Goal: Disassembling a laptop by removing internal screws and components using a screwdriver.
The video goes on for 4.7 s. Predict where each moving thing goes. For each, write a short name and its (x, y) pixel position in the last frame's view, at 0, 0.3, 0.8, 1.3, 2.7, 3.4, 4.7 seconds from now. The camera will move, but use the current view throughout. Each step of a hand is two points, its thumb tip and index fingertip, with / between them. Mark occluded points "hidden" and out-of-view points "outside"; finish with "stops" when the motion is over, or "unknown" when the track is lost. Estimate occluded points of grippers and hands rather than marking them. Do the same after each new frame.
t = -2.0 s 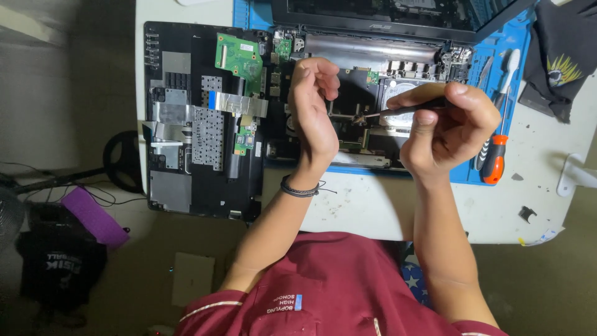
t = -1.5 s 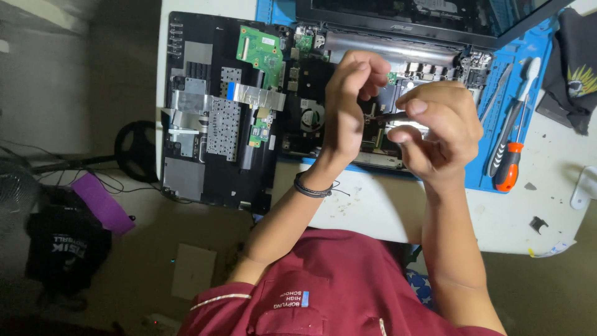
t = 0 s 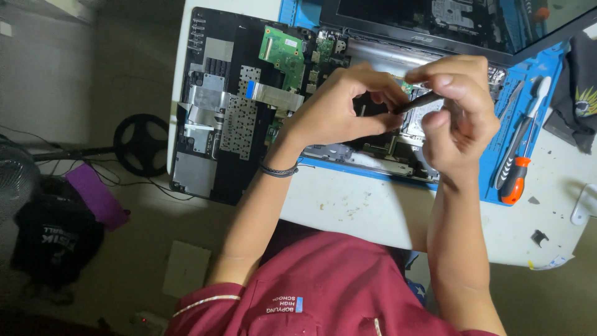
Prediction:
black precision screwdriver with blue cap: (416, 103) (421, 100) (428, 106) (419, 105) (424, 107) (477, 110) (479, 109)
left hand: (401, 122)/(408, 104) (405, 115)/(413, 100) (406, 118)/(424, 106) (403, 116)/(409, 109) (409, 126)/(418, 103) (371, 119)/(377, 102) (413, 126)/(403, 123)
right hand: (436, 115)/(432, 80) (437, 120)/(443, 77) (427, 111)/(451, 82) (430, 103)/(433, 84) (442, 104)/(448, 84) (519, 111)/(560, 88) (525, 113)/(560, 92)

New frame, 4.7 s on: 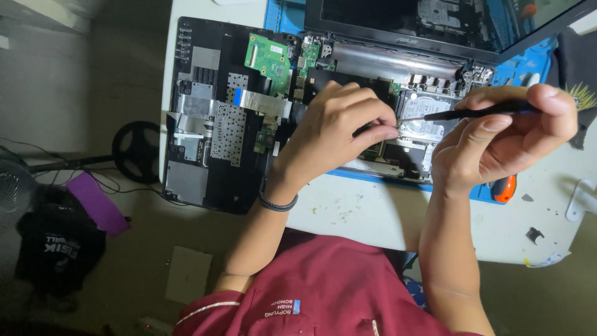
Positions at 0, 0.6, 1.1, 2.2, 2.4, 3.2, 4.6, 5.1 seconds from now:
black precision screwdriver with blue cap: (457, 114) (442, 96) (398, 86) (407, 90) (419, 104) (409, 120) hidden hidden
left hand: (397, 131)/(387, 128) (348, 100)/(354, 98) (328, 110)/(327, 101) (355, 101)/(351, 67) (357, 98)/(356, 89) (351, 121)/(353, 104) (349, 126)/(350, 117) (347, 124)/(349, 116)
right hand: (502, 117)/(535, 95) (477, 103)/(506, 93) (426, 94)/(433, 89) (446, 98)/(467, 97) (453, 100)/(469, 104) (408, 120)/(403, 117) (322, 63)/(328, 63) (331, 56)/(330, 60)

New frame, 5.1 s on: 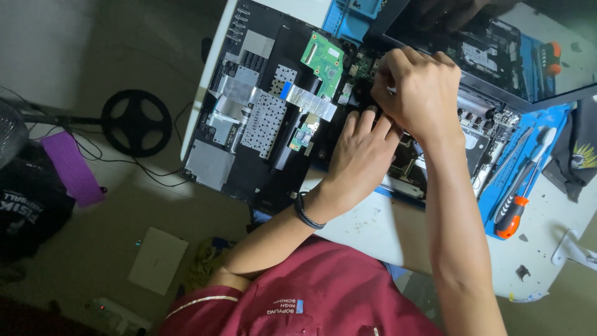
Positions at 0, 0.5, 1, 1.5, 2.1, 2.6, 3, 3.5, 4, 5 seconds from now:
black precision screwdriver with blue cap: hidden (429, 135) (448, 143) (501, 141) (482, 132) (471, 114) (465, 110) (463, 110) (462, 106) (450, 79)
left hand: (390, 140)/(393, 133) (386, 133)/(397, 130) (383, 126)/(409, 128) (403, 119)/(425, 111) (376, 142)/(372, 121) (384, 139)/(387, 112) (375, 134)/(383, 112) (369, 135)/(382, 117) (372, 130)/(381, 116) (375, 129)/(381, 115)
right hand: (390, 73)/(390, 77) (421, 139)/(423, 128) (439, 149)/(442, 137) (538, 147)/(532, 138) (512, 139)/(505, 132) (488, 118)/(487, 114) (483, 116)/(485, 111) (484, 116)/(485, 111) (481, 113)/(480, 107) (475, 69)/(480, 67)

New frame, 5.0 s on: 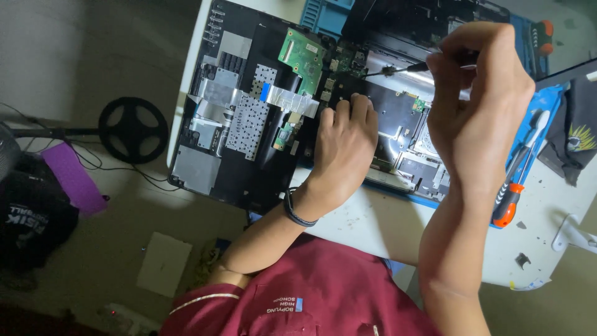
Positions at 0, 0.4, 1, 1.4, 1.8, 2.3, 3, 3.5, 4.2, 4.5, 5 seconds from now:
black precision screwdriver with blue cap: (422, 66) (420, 70) (425, 75) (429, 75) (432, 76) (430, 79) (453, 85) (487, 114) (480, 118) (480, 114) (443, 63)
left hand: (358, 122)/(362, 108) (359, 123)/(364, 108) (374, 118)/(364, 106) (369, 123)/(367, 103) (371, 125)/(367, 108) (370, 125)/(365, 98) (364, 128)/(365, 101) (360, 114)/(368, 121) (418, 125)/(415, 116) (406, 121)/(395, 91) (391, 129)/(366, 77)
right hand: (447, 54)/(449, 52) (455, 69)/(432, 44) (445, 54)/(453, 60) (446, 67)/(448, 62) (461, 78)/(445, 68) (422, 88)/(442, 76) (481, 82)/(491, 85) (530, 102)/(550, 104) (514, 105)/(531, 108) (523, 102)/(544, 106) (483, 60)/(497, 61)

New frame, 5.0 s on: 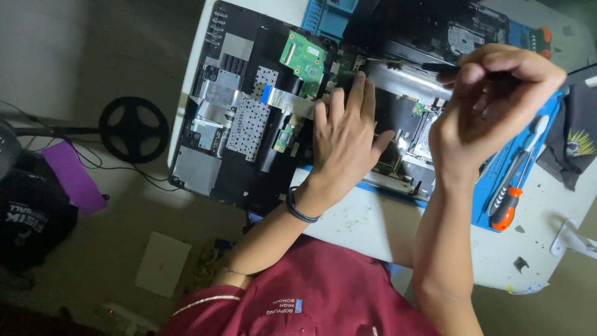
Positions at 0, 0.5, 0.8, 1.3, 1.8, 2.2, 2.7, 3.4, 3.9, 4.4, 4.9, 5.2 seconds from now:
black precision screwdriver with blue cap: (442, 69) (410, 63) (396, 60) (393, 45) (405, 51) (408, 56) (397, 55) (398, 58) (397, 61) (403, 61) (435, 79) (476, 111)
left hand: (391, 132)/(366, 81) (391, 137)/(364, 84) (392, 140)/(362, 85) (390, 143)/(362, 86) (391, 144)/(363, 86) (388, 144)/(363, 86) (388, 138)/(363, 83) (386, 138)/(364, 85) (386, 138)/(364, 85) (386, 137)/(365, 86) (386, 136)/(364, 90) (379, 115)/(368, 101)
right hand: (482, 66)/(495, 68) (439, 67)/(444, 66) (418, 57)/(416, 56) (415, 51)/(401, 34) (382, 46)/(422, 38) (390, 32)/(414, 49) (412, 54)/(411, 49) (413, 48)/(416, 49) (418, 57)/(422, 59) (439, 81)/(423, 61) (460, 77)/(476, 75) (526, 103)/(539, 113)

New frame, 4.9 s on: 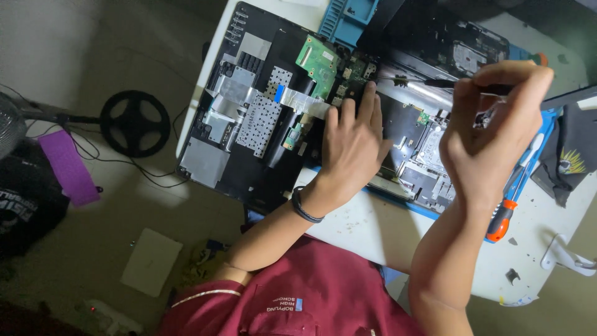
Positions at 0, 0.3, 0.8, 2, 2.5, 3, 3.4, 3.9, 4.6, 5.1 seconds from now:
black precision screwdriver with blue cap: (448, 84) (484, 117) (493, 136) (486, 139) (526, 143) (527, 114) (466, 116) (451, 133) (446, 148) (437, 151)
left hand: (393, 141)/(375, 95) (388, 119)/(380, 105) (381, 112)/(394, 116) (430, 131)/(439, 130) (385, 122)/(397, 122) (414, 175)/(418, 156) (421, 187)/(421, 161) (418, 212)/(427, 186) (409, 215)/(415, 201) (409, 219)/(418, 206)
right hand: (472, 84)/(487, 82) (531, 111)/(542, 121) (540, 129)/(544, 138) (529, 131)/(535, 139) (577, 152)/(581, 140) (579, 150)/(555, 133) (506, 119)/(512, 114) (484, 132)/(490, 128) (478, 148)/(478, 141) (442, 157)/(448, 135)

